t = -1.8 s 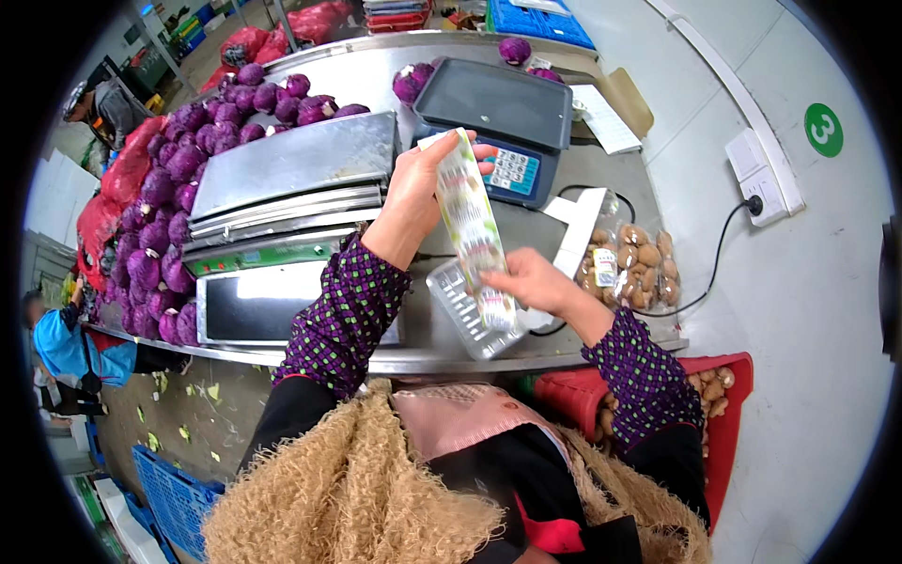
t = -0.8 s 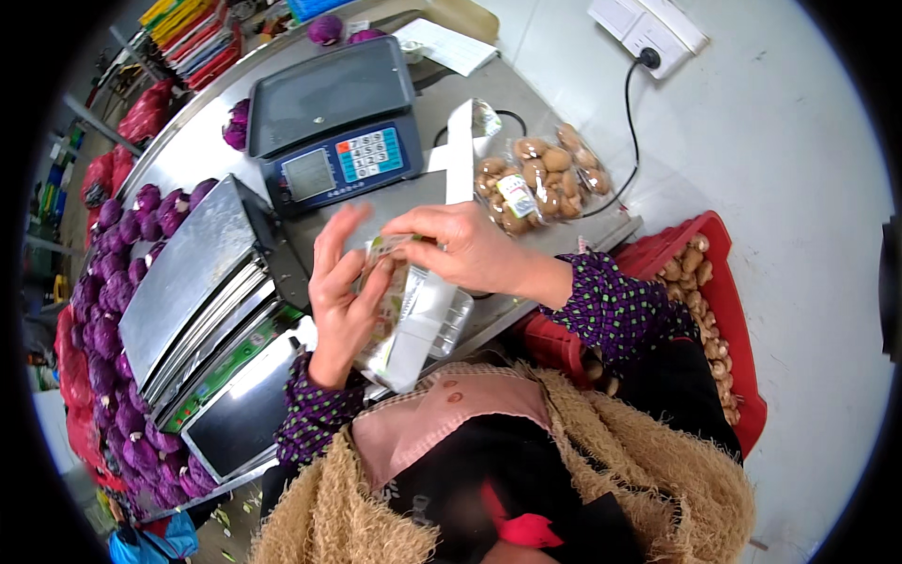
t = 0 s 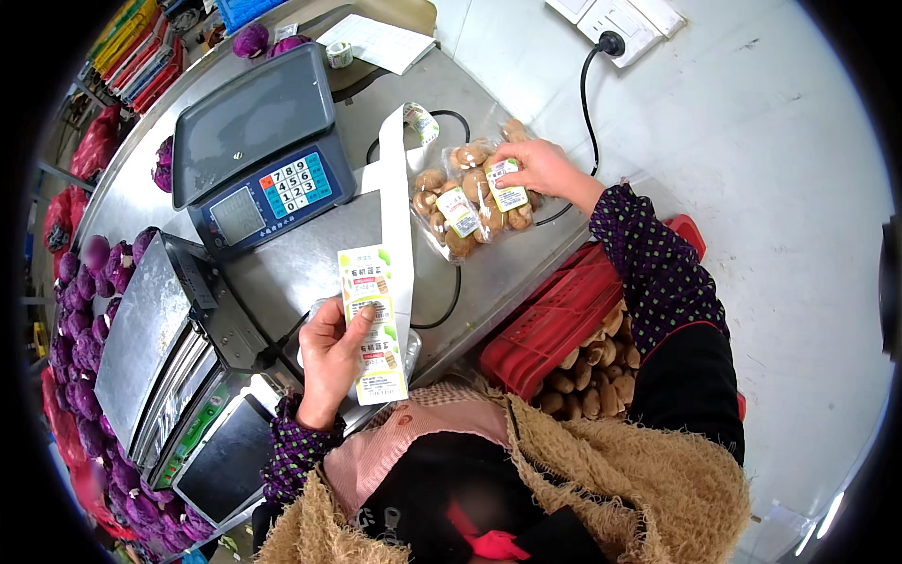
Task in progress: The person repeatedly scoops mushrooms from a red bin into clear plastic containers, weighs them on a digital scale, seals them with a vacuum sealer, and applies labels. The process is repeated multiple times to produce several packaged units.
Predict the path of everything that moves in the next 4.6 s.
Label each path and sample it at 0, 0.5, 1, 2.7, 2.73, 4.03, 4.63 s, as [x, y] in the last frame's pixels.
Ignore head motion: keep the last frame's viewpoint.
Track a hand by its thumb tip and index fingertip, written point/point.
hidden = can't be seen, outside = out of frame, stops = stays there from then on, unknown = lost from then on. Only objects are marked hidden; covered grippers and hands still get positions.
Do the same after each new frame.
long strip of printed labels: [372, 321] [302, 258] [384, 282] [338, 255] [332, 257] [402, 261] [402, 261]
clear plastic tray: [388, 360] [388, 360] [388, 360] [368, 338] [367, 340] [339, 322] [460, 354]
left hand: [368, 312]/[369, 311] [263, 209]/[263, 206] [364, 223]/[356, 194] [354, 258]/[333, 235] [351, 271]/[331, 249] [303, 283]/[293, 254] [474, 295]/[494, 233]
right hand: [500, 186]/[501, 161] [480, 204]/[473, 168] [689, 428]/[677, 425] [360, 385]/[363, 381] [360, 384]/[362, 381] [331, 375]/[328, 364] [557, 431]/[569, 422]

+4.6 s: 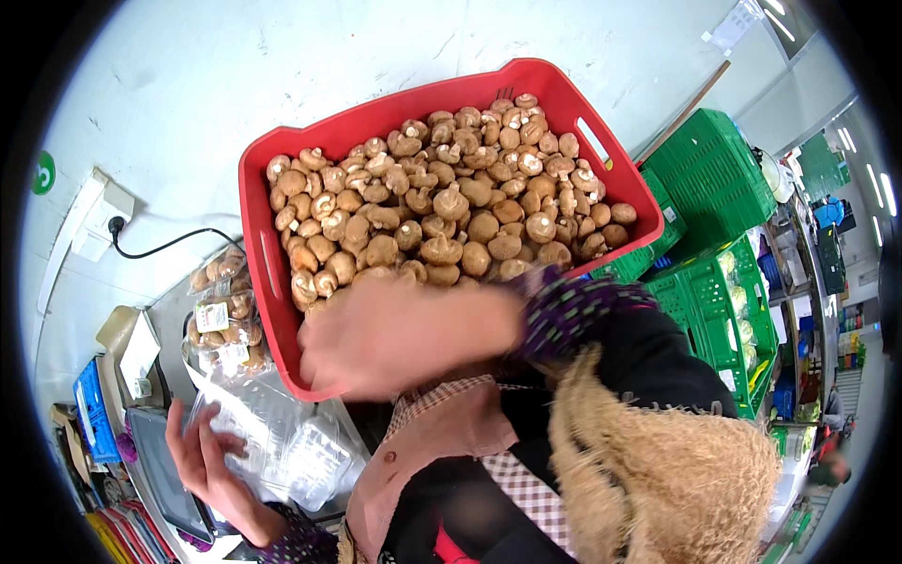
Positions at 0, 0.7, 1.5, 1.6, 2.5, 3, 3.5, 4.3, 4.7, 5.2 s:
clear plastic tray: [261, 430] [339, 209] [354, 183] [360, 182] [352, 198] stops
brown mushroom: hidden [545, 124] [384, 175] [383, 188] [355, 199] [355, 199] hidden hidden hidden hidden
handful of brown mushrooms: hidden hidden [298, 171] [298, 171] [311, 175] [321, 169] [335, 153] [344, 190] stops
brown mushroom: hidden hidden hidden hidden hidden hidden hidden [313, 157] [317, 175] [354, 234]
left hand: [199, 427]/[178, 397] [272, 214]/[264, 205] [364, 249]/[340, 231] [354, 244]/[329, 228] [328, 204]/[275, 167] [338, 188]/[307, 152] [367, 214]/[313, 147] [365, 238]/[312, 204] [280, 221]/[296, 214] [294, 216]/[309, 205]
right hand: [352, 377]/[353, 358] [550, 136]/[545, 120] [393, 168]/[376, 162] [383, 175]/[371, 173] [304, 156]/[327, 171] [308, 136]/[308, 156] [363, 176]/[342, 140] [397, 233]/[350, 180] [321, 184]/[309, 176] [375, 253]/[348, 236]

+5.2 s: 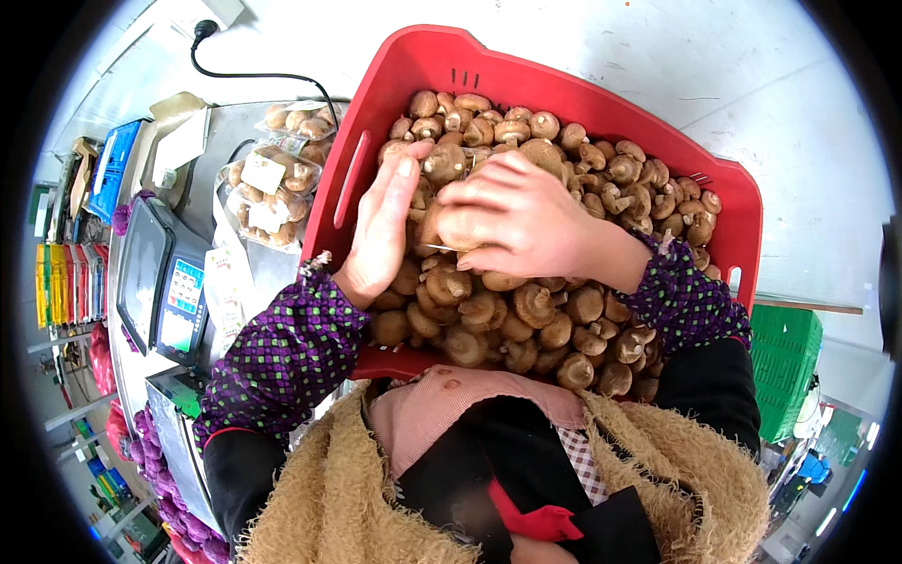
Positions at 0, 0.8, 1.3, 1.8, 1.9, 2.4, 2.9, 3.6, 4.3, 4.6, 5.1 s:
clear plastic tray: [479, 204] [479, 204] [479, 204] [479, 204] [479, 204] [479, 204] [488, 206] [444, 174] [147, 284] [151, 269] [142, 281]
handful of brown mushrooms: [472, 195] [472, 195] [472, 195] [472, 195] [472, 195] [472, 195] [488, 210] [442, 177] [149, 282] [153, 267] [143, 280]
brown mushroom: [458, 226] [466, 181] [464, 170] [464, 170] [464, 170] [464, 170] [464, 169] [430, 119] hidden hidden hidden
large pale brown mushroom: hidden hidden [475, 99] [477, 221] [476, 220] [490, 210] [486, 205] [460, 164] [146, 277] [148, 267] [133, 296]
left hand: [405, 159]/[431, 146] [464, 205]/[451, 158] [413, 152]/[430, 143] [456, 192]/[442, 155] [458, 189]/[444, 153] [441, 180]/[442, 157] [427, 144]/[414, 148] [345, 117]/[368, 143] [117, 304]/[138, 299] [124, 293]/[141, 291] [251, 387]/[241, 363]
right hand: [466, 260]/[450, 223] [470, 92]/[454, 77] [495, 91]/[471, 72] [534, 134]/[513, 117] [529, 140]/[510, 128] [484, 178]/[488, 174] [567, 189]/[560, 180] [564, 147]/[551, 134] [165, 233]/[163, 223] [163, 228]/[162, 219] [331, 155]/[318, 128]

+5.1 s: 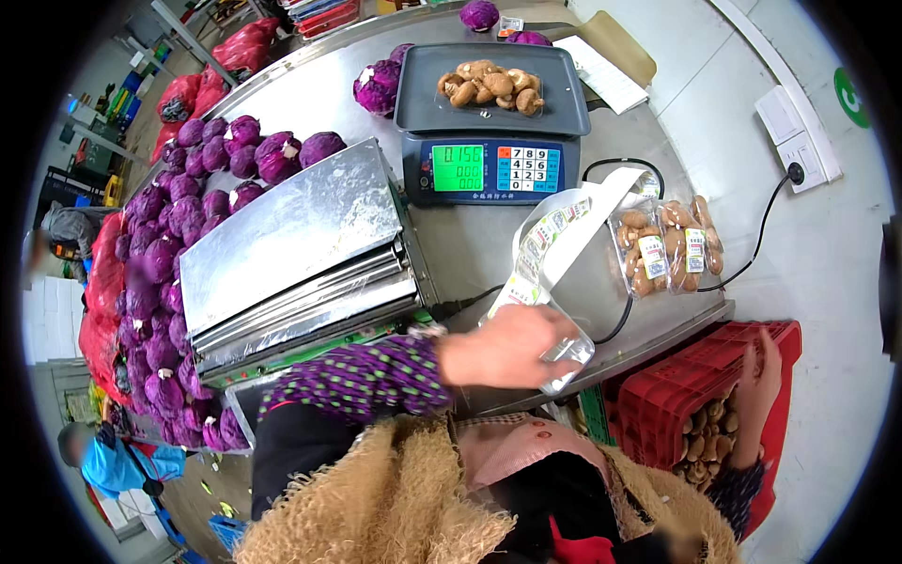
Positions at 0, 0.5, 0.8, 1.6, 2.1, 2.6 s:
round brown mushroom: hidden hidden hidden [738, 443] [711, 357] [471, 64]
left hand: [570, 369]/[571, 334] [638, 438]/[651, 418] [699, 417]/[713, 403] [700, 419]/[730, 416] [673, 400]/[680, 361] [405, 194]/[395, 176]
right hand: [755, 350]/[763, 331] [718, 454]/[747, 440] [731, 458]/[741, 448] [741, 457]/[749, 437] [712, 380]/[727, 342] [475, 76]/[474, 60]

